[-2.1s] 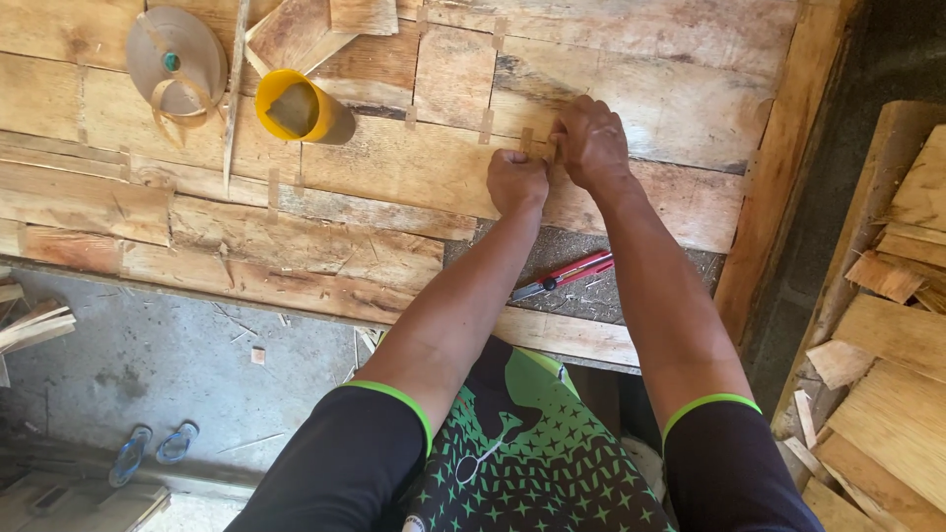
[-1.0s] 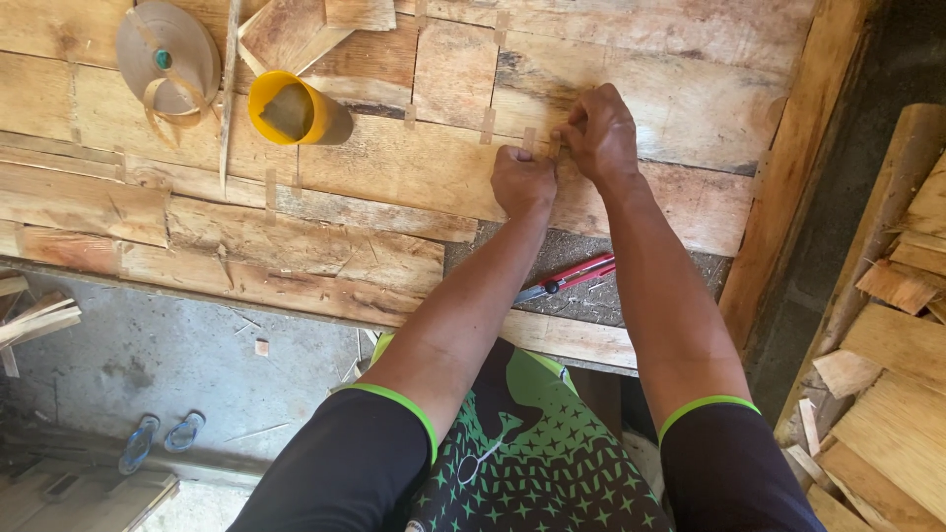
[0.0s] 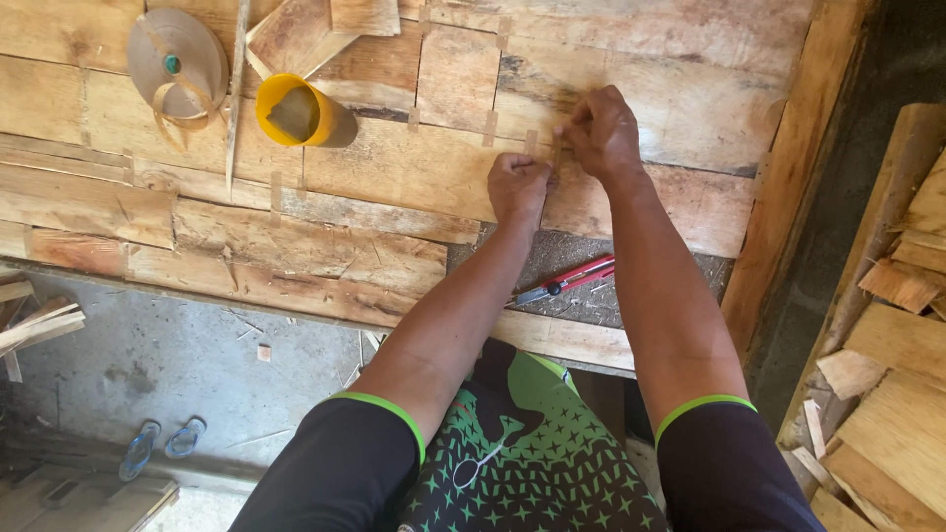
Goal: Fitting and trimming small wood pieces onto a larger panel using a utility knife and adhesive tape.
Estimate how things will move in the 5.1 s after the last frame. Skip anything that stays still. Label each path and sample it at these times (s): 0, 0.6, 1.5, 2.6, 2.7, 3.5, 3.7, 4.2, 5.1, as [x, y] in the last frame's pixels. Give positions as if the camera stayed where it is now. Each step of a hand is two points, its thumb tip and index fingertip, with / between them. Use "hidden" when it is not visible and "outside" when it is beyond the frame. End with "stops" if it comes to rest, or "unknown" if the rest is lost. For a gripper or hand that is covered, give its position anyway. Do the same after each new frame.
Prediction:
red utility knife: [565, 281] [554, 287] [612, 178] [590, 151] [589, 149] [562, 275] [560, 282] [564, 289] [564, 289]
strip of brown tape: [554, 157] [554, 164] [553, 165] [549, 163] [548, 162] [475, 182] [417, 219] [377, 272] [362, 290]
left hand: [547, 160]/[536, 159] [552, 164]/[535, 158] [549, 167]/[534, 158] [549, 166]/[533, 152] [550, 164]/[534, 152] [465, 179]/[453, 170] [406, 214]/[396, 208] [365, 276]/[357, 270] [351, 295]/[344, 289]
right hand: [558, 130]/[578, 126] [565, 285]/[557, 268] [632, 197]/[643, 177] [623, 152]/[608, 140] [624, 149]/[609, 139] [593, 257]/[574, 250] [573, 279]/[571, 264] [552, 136]/[597, 151] [554, 127]/[585, 161]

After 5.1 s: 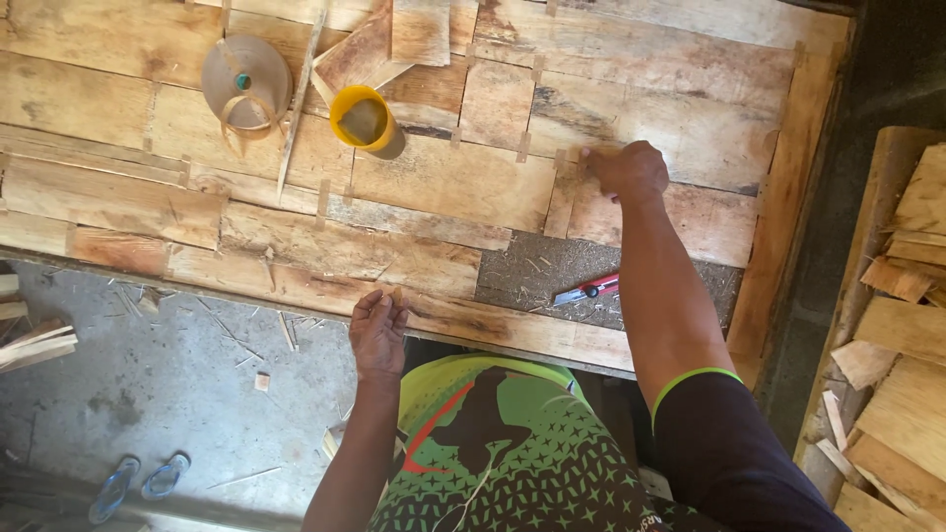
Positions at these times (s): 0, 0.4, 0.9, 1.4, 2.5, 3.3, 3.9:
strip of brown tape: [396, 296] [398, 297] [399, 298] [399, 302] [440, 289] [423, 266] [414, 268]
left hand: [386, 300]/[378, 295] [387, 300]/[380, 294] [386, 301]/[380, 294] [385, 306]/[379, 299] [443, 299]/[428, 278] [413, 271]/[404, 252] [399, 279]/[396, 257]
right hand: [582, 152]/[607, 182] [582, 145]/[610, 176] [576, 164]/[612, 174] [583, 154]/[624, 163] [466, 288]/[457, 266] [430, 262]/[439, 251] [439, 260]/[447, 244]

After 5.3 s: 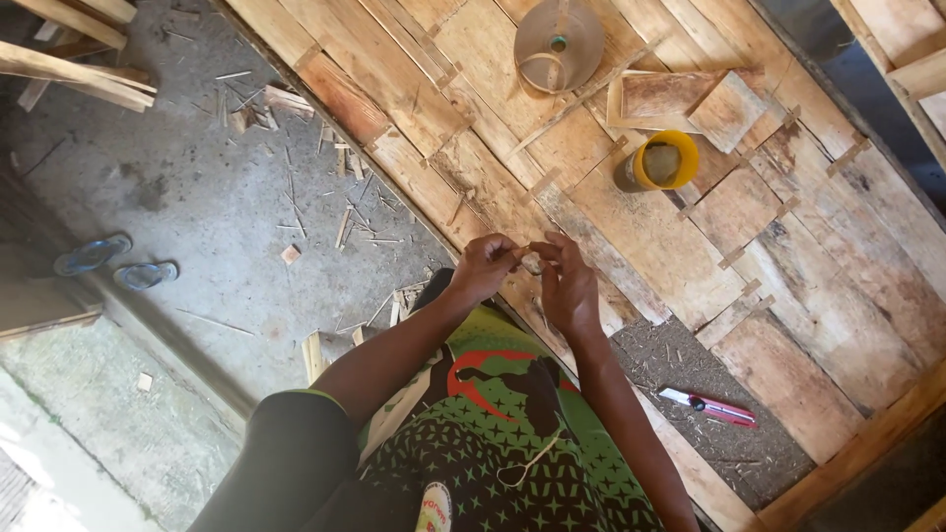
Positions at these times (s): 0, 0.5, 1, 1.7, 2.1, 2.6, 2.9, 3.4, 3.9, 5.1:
strip of brown tape: [529, 259] [420, 177] [394, 68] [405, 68] [406, 60] [402, 51] [400, 48] [398, 48] hidden [390, 51]
left hand: [523, 252]/[518, 259] [420, 177]/[420, 182] [398, 60]/[393, 70] [409, 71]/[392, 73] [409, 57]/[393, 71] [398, 50]/[388, 66] [388, 51]/[383, 65] [395, 46]/[385, 64] [398, 39]/[386, 62] [390, 44]/[378, 68]
right hand: [542, 263]/[548, 235] [561, 249]/[570, 209] [519, 210]/[533, 174] [510, 203]/[527, 168] [507, 203]/[524, 167] [510, 206]/[530, 173] [514, 210]/[531, 180] [513, 210]/[526, 184] [512, 209]/[523, 184] [517, 216]/[527, 194]

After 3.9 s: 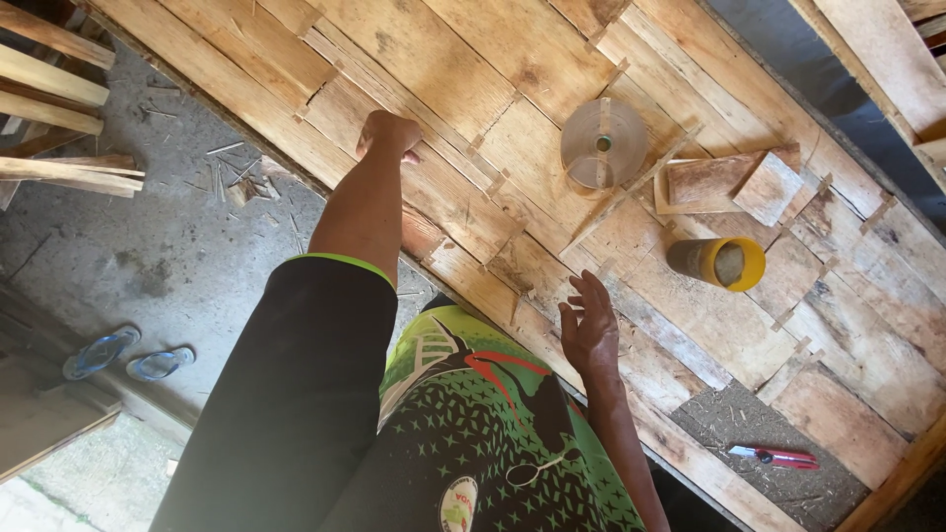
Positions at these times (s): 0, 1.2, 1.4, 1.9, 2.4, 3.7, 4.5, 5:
strip of brown tape: hidden [410, 132] [386, 98] hidden hidden hidden hidden hidden
left hand: [422, 125]/[410, 148] [409, 125]/[398, 149] [390, 109]/[389, 131] [434, 94]/[418, 54] [442, 100]/[430, 63] [638, 390]/[648, 364] [648, 400]/[660, 378] [639, 400]/[651, 376]
right hand: [566, 306]/[573, 281] [570, 311]/[577, 288] [571, 314]/[578, 290] [570, 320]/[578, 297] [565, 320]/[572, 296] [783, 465]/[795, 472] [750, 526]/[756, 527] [729, 490]/[733, 498]

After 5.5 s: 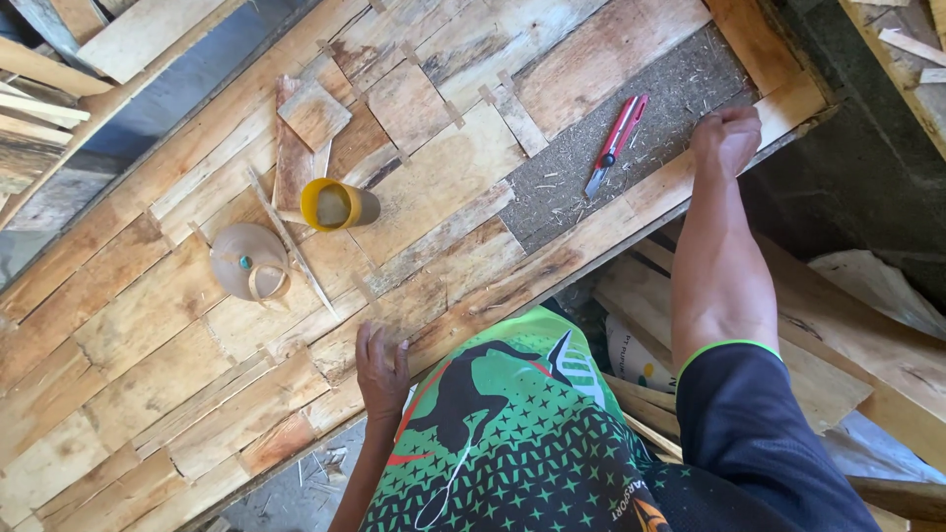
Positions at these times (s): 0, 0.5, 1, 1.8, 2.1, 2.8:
red utility knife: [615, 145] [615, 145] [610, 132] [644, 325] [642, 327] [689, 284]
left hand: [402, 344]/[381, 329] [414, 345]/[394, 324] [410, 350]/[391, 327] [389, 340]/[389, 332] [399, 346]/[384, 358] [408, 335]/[397, 341]
right hand: [709, 114]/[721, 118] [685, 116]/[689, 110] [597, 144]/[628, 122] [636, 294]/[639, 304] [637, 296]/[638, 304] [690, 250]/[692, 240]

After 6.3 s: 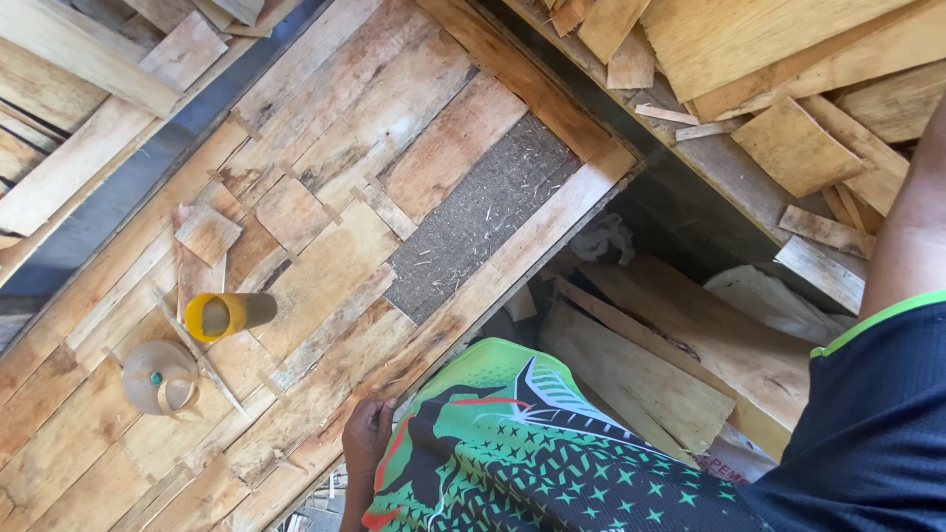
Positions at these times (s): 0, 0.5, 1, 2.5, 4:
red utility knife: hidden hidden [784, 303] [562, 388] [659, 329]
left hand: [393, 401]/[386, 408] [385, 394]/[379, 400] [395, 392]/[387, 397] [368, 412]/[362, 395] [354, 425]/[364, 425]

